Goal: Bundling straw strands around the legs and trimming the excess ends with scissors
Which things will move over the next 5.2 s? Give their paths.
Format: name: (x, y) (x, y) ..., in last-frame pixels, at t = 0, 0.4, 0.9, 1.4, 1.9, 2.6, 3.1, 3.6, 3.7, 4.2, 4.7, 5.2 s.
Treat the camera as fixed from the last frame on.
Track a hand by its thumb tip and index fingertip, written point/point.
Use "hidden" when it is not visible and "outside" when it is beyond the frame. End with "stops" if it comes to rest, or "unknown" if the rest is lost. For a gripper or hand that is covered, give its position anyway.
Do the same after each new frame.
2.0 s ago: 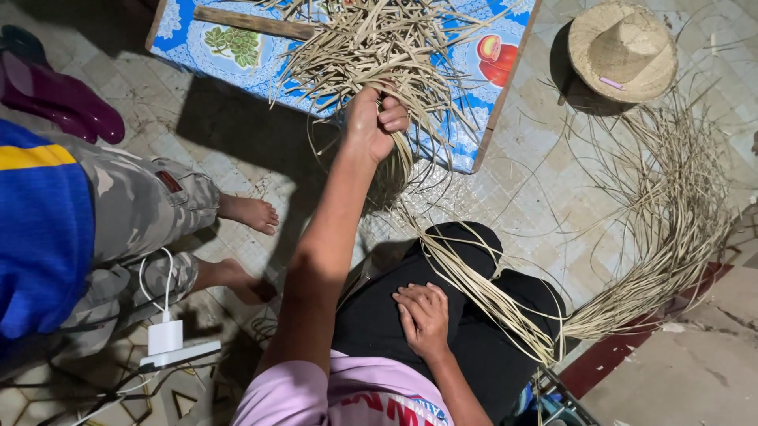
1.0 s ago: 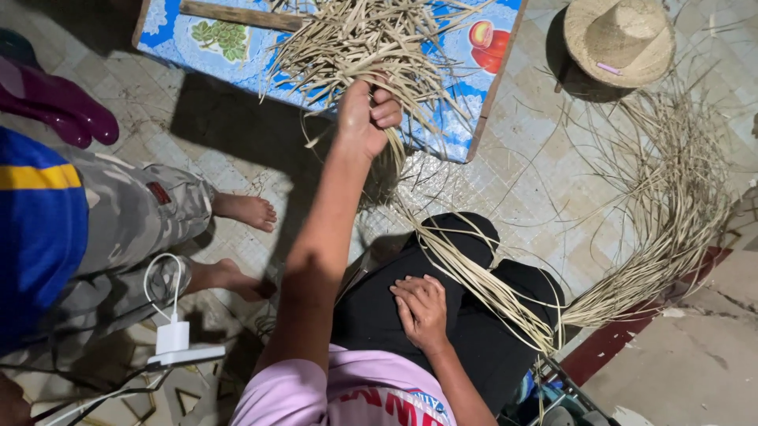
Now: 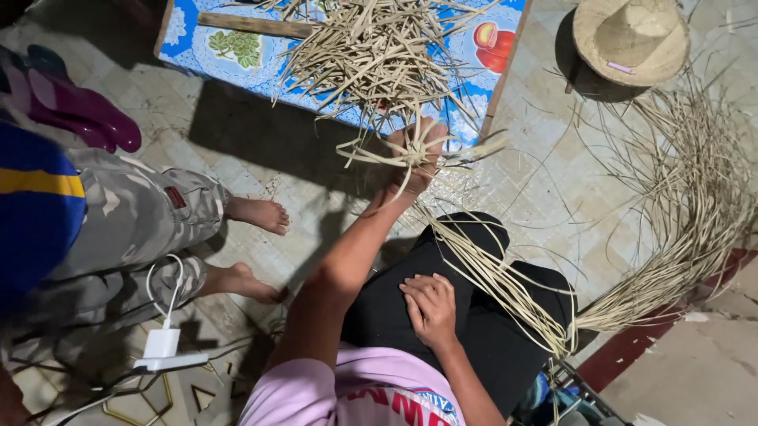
straw bundle with woven center knot: (415, 154) (413, 144) (418, 147) (362, 69) (373, 82) (440, 140) (445, 135) (458, 145) (459, 147) (477, 149) (498, 191) (475, 172)
left hand: (437, 144)/(431, 129) (446, 133)/(428, 119) (434, 139)/(428, 119) (388, 60)/(392, 89) (405, 77)/(407, 108) (469, 131)/(461, 128) (474, 130)/(464, 132) (487, 138)/(473, 151) (489, 140)/(473, 152) (506, 149)/(502, 160) (529, 191)/(530, 170) (514, 189)/(501, 199)
right hand: (405, 294)/(399, 285) (407, 292)/(401, 284) (405, 294)/(399, 286) (406, 297)/(401, 289) (405, 297)/(400, 289) (427, 312)/(410, 322) unknown

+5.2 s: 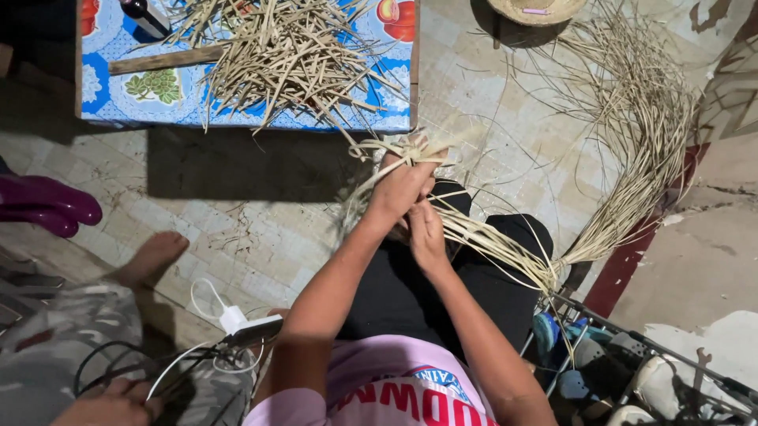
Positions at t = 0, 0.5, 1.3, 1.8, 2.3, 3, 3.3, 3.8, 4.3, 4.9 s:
straw bundle with woven center knot: (410, 154) (405, 161) (335, 72) (334, 84) (330, 85) (392, 164) (398, 183) (432, 204) (445, 191) (456, 199)
left hand: (446, 159)/(440, 172) (442, 164)/(427, 185) (372, 66)/(363, 72) (370, 81)/(374, 84) (371, 74)/(375, 72) (425, 144)/(416, 145) (379, 168)/(399, 151) (468, 167)/(436, 187) (478, 164)/(450, 178) (455, 198)/(462, 178)
right hand: (416, 205)/(400, 207) (416, 201)/(402, 218) (371, 251)/(371, 248) (369, 252)/(372, 254) (367, 251)/(370, 253) (391, 236)/(416, 186) (386, 246)/(413, 198) (419, 228)/(446, 205) (438, 212)/(450, 201) (432, 218)/(469, 161)

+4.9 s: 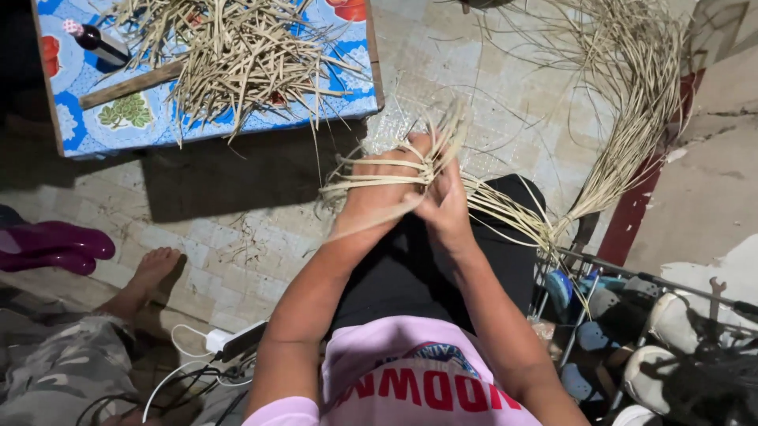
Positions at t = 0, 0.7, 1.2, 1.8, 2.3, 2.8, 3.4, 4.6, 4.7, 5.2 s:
straw bundle with woven center knot: (426, 173) (420, 182) (425, 180) (435, 203) (448, 238) (441, 231) (426, 213) (398, 229) stops
left hand: (426, 172)/(430, 150) (411, 187)/(413, 165) (432, 192)/(427, 201) (424, 203)/(427, 200) (440, 224)/(448, 220) (425, 240)/(449, 205) (411, 217)/(413, 208) (375, 171)/(384, 172) (368, 166)/(379, 169) (361, 159)/(373, 164)
right hand: (403, 197)/(435, 131) (460, 154)/(453, 130) (425, 196)/(435, 158) (487, 253)/(511, 226) (534, 346)/(537, 342) (473, 224)/(469, 213) (427, 229)/(431, 222) (403, 231)/(402, 250) stops

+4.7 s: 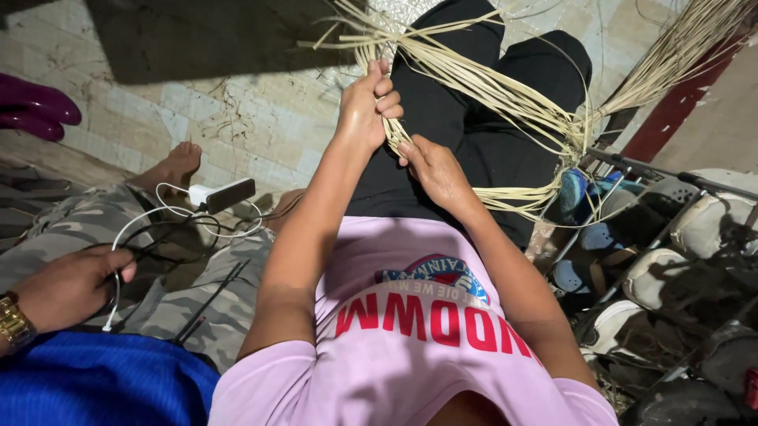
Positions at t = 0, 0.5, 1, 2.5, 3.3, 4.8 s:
straw bundle with woven center knot: (400, 144) (405, 145) (413, 139) (419, 135) (411, 138) (412, 151)
left hand: (371, 60)/(384, 65) (362, 51)/(376, 58) (386, 61)/(401, 66) (378, 101)/(355, 87) (401, 127)/(401, 131) (331, 76)/(346, 76)
right hand: (405, 145)/(407, 168) (410, 145)/(409, 168) (413, 148)/(418, 133) (415, 145)/(424, 150) (418, 142)/(424, 147) (416, 156)/(426, 170)

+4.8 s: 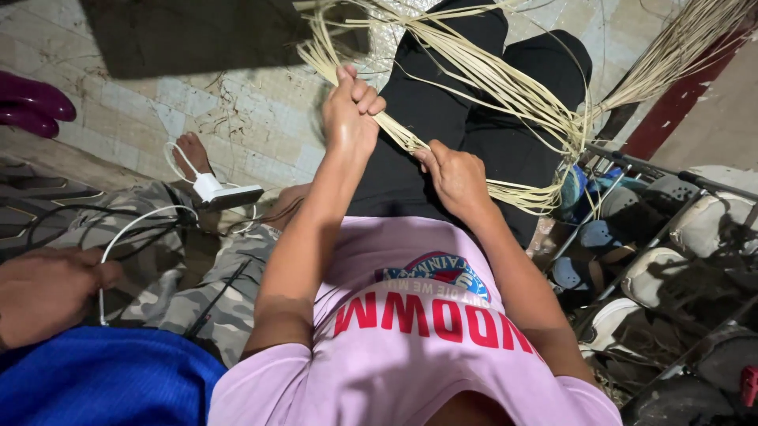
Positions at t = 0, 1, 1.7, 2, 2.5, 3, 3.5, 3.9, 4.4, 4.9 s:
straw bundle with woven center knot: (417, 147) (442, 155) (442, 153) (434, 149) (422, 145) (431, 146) (420, 136) stops
left hand: (336, 67)/(351, 68) (345, 103)/(342, 89) (435, 152)/(427, 138) (426, 143)/(424, 146) (418, 144)/(419, 146) (416, 142)/(421, 139) (398, 151)/(390, 145) (345, 143)/(338, 141) (409, 142)/(410, 137) (360, 128)/(360, 123)
right hand: (421, 152)/(430, 166) (444, 160)/(448, 176) (447, 153)/(444, 181) (442, 162)/(446, 175) (594, 220)/(589, 233) (457, 153)/(457, 149) (419, 145)/(425, 140) stops

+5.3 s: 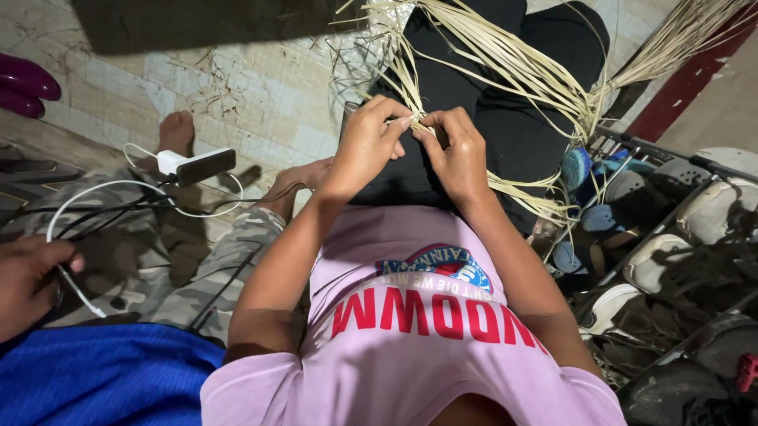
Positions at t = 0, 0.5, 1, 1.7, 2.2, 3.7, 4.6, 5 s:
straw bundle with woven center knot: (417, 120) (420, 123) (416, 120) (417, 124) (430, 136) (420, 134) (426, 148) (433, 161)
tied bundle of long straw strands: (509, 56) (509, 56) (509, 56) (509, 56) (509, 56) (509, 56) (509, 56) (561, 42)
left hand: (405, 120)/(412, 117) (404, 123)/(412, 117) (405, 123)/(410, 123) (406, 125)/(414, 124) (416, 137)/(415, 139) (401, 108)/(405, 124) (444, 118)/(412, 92) (451, 129)/(451, 101)
right hand: (415, 132)/(424, 124) (415, 141)/(429, 140) (413, 102)/(409, 105) (425, 136)/(430, 131) (677, 214)/(680, 168) (426, 145)/(428, 149) (430, 160)/(432, 162) (554, 47)/(598, 32)

